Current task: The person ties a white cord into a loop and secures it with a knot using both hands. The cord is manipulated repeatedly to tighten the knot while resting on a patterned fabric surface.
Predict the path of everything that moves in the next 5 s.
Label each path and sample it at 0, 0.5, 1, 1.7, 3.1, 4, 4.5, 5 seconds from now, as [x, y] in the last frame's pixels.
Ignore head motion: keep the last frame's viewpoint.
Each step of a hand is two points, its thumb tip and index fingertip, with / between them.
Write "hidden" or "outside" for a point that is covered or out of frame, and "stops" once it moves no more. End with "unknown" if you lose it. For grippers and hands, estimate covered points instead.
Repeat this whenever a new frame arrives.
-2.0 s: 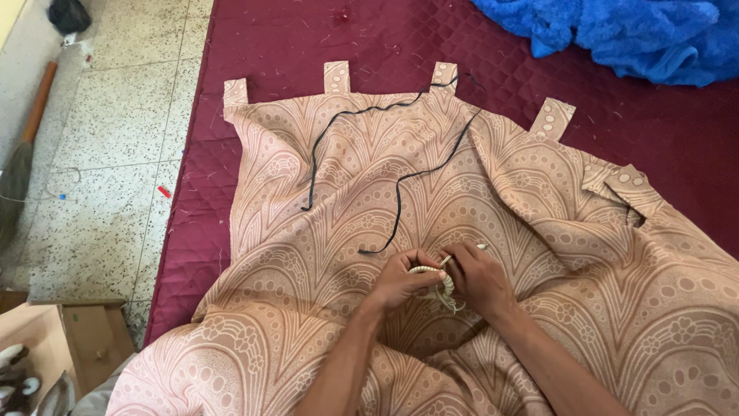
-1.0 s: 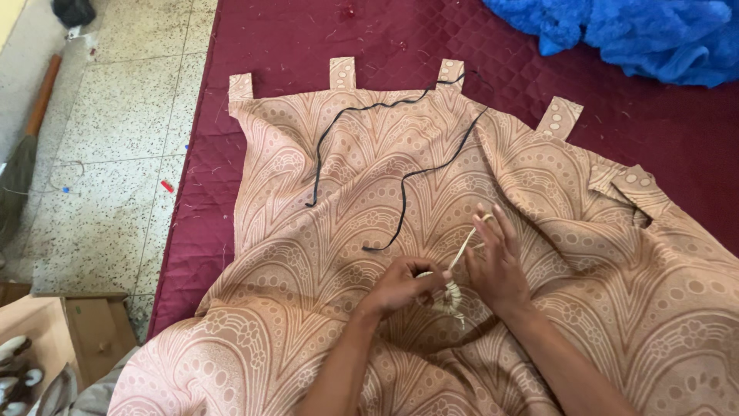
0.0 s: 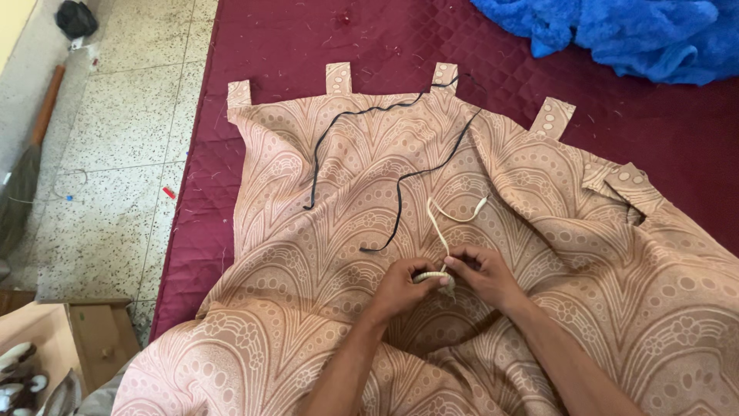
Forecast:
white cord with coiled loop: [446, 276] [451, 271] [445, 274] [429, 250] [420, 247] [445, 273] [452, 285] [450, 285]
left hand: [447, 281]/[440, 282] [439, 267]/[445, 278] [440, 275]/[441, 280] [422, 251]/[432, 254] [414, 247]/[420, 247] [437, 268]/[440, 266] [442, 272]/[449, 271] [445, 274]/[448, 270]
right hand: [449, 262]/[443, 260] [458, 249]/[448, 251] [453, 254]/[446, 253] [436, 272]/[434, 268] [486, 261]/[484, 266] [452, 266]/[444, 261] [443, 283]/[433, 281] [444, 281]/[441, 264]

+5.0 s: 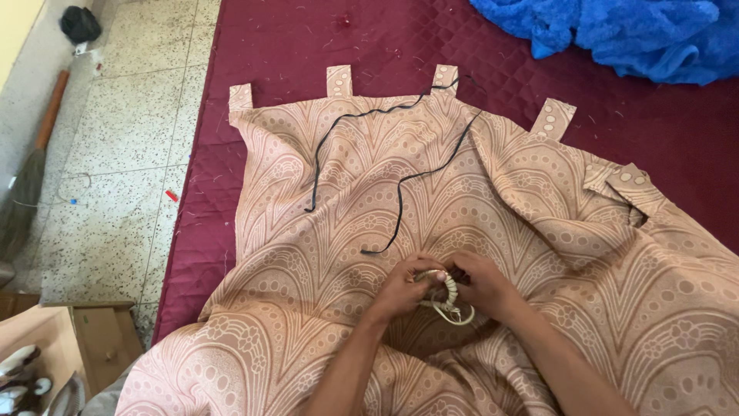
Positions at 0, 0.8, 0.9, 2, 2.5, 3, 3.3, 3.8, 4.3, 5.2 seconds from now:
white cord with coiled loop: [450, 287] [457, 290] [457, 289] [455, 279] [461, 282] [459, 298] [455, 293] [461, 299] [457, 290] [455, 277]
left hand: [445, 276]/[448, 272] [449, 283]/[453, 276] [448, 283]/[452, 276] [444, 275]/[437, 256] [445, 281]/[452, 285] [450, 295]/[453, 306] [443, 294]/[442, 296] [450, 301]/[450, 294] [447, 289]/[450, 286] [444, 276]/[451, 277]
right hand: [444, 283]/[442, 266] [473, 244]/[492, 201] [471, 246]/[488, 200] [456, 254]/[445, 253] [460, 253]/[448, 252] [452, 262]/[444, 262] [452, 262]/[447, 263] [449, 265]/[445, 263] [451, 265]/[449, 261] [464, 253]/[460, 250]

